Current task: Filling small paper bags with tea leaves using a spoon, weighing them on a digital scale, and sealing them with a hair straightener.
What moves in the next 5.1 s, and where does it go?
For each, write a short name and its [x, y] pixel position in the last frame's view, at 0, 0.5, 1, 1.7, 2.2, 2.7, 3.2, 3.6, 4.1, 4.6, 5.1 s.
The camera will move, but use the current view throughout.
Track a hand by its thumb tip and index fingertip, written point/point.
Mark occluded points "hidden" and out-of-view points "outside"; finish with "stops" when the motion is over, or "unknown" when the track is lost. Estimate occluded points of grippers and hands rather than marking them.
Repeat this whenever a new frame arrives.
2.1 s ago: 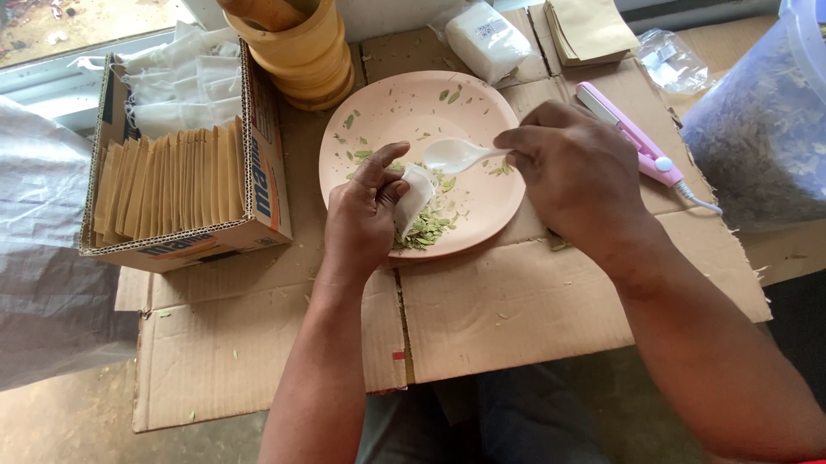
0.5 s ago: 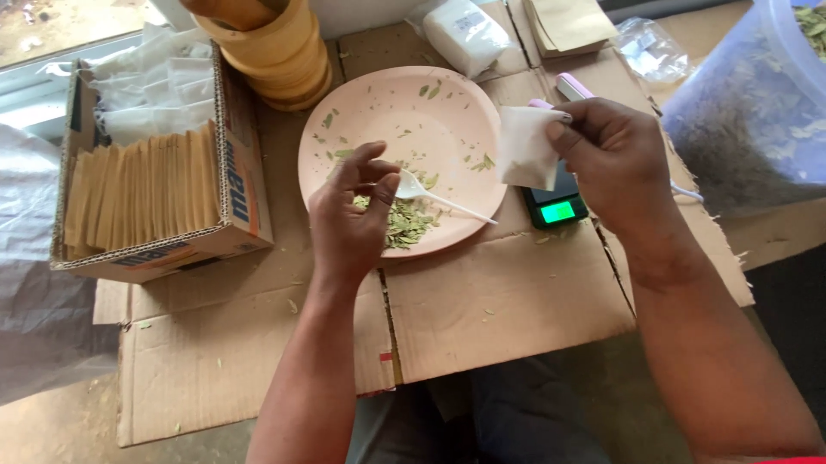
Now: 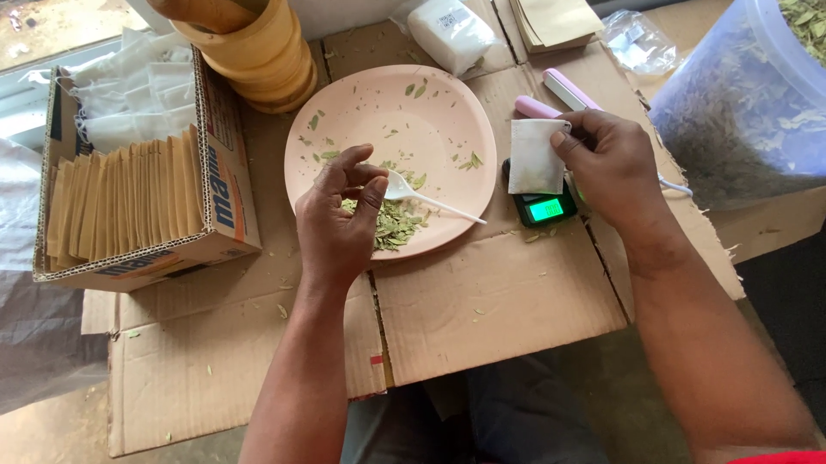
small white tea bag: [537, 156] [535, 162] [536, 163] [536, 163] [536, 163] [506, 147] [371, 152] [361, 174] [367, 172] [374, 168] [379, 171]
left hand: [381, 178]/[368, 149] [384, 179]/[372, 151] [384, 182]/[375, 154] [385, 183]/[376, 155] [385, 181]/[375, 155] [399, 188]/[384, 155] [369, 177]/[344, 146] [338, 165]/[342, 163] [363, 141]/[361, 145] [383, 134]/[383, 135] [384, 132]/[382, 133]
right hand: [555, 137]/[550, 126] [559, 138]/[555, 121] [629, 114]/[632, 97] [586, 125]/[592, 105] [531, 127]/[530, 122] [513, 113]/[502, 112] [400, 128]/[390, 111] [411, 144]/[405, 128] [395, 163]/[385, 136] [401, 157]/[388, 141] [401, 157]/[391, 134]

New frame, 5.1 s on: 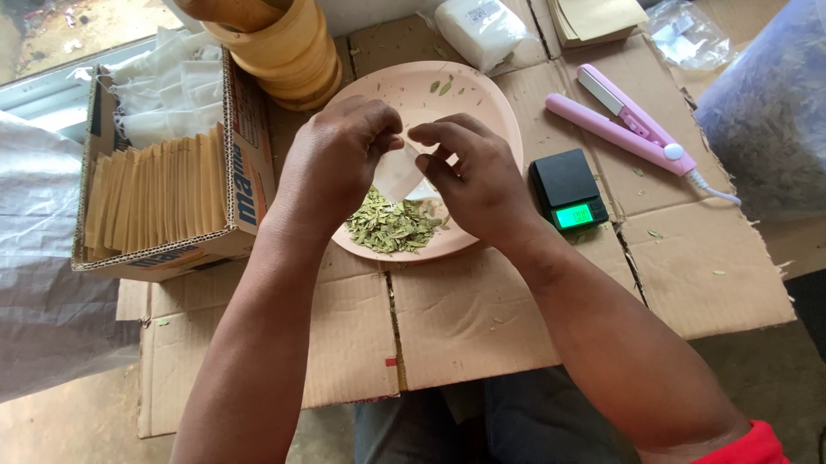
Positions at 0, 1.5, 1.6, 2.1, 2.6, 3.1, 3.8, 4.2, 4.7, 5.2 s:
small white tea bag: [398, 173] [403, 152] [406, 149] [402, 151] [382, 137] [399, 138] [514, 140] [562, 156] [563, 162] [564, 163]
left hand: [404, 132]/[402, 133] [385, 123]/[398, 94] [386, 123]/[398, 94] [382, 123]/[397, 95] [345, 125]/[335, 92] [384, 160]/[367, 131] [405, 177]/[393, 148] stops
right hand: [421, 158]/[412, 134] [419, 137]/[418, 135] [422, 133]/[422, 129] [418, 135]/[418, 132] [420, 129]/[420, 116] [420, 125]/[424, 99] [528, 106]/[526, 93] [583, 125]/[578, 115] [574, 127]/[567, 119] [660, 79]/[659, 70]

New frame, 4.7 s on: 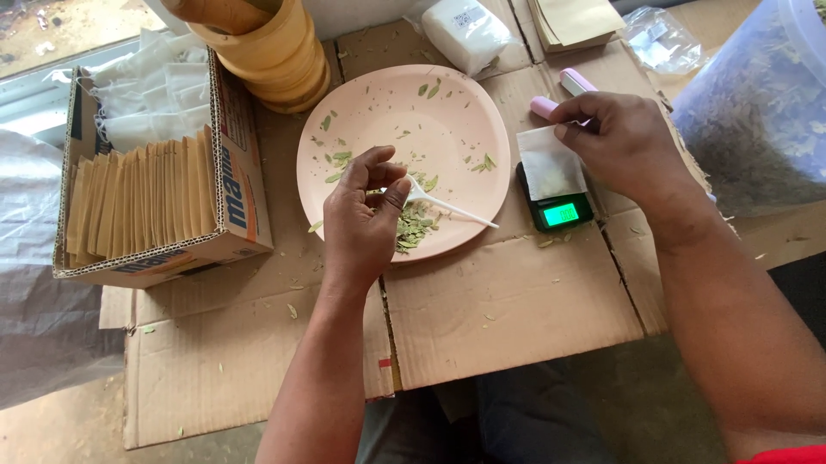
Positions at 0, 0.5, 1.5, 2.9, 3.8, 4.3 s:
small white tea bag: [550, 162] [551, 163] [551, 163] [551, 163] [550, 164] [439, 169]
right hand: [560, 128]/[553, 121] [639, 83]/[638, 74] [634, 92]/[628, 85] [541, 119]/[540, 111] [548, 125]/[534, 112] [444, 125]/[426, 101]

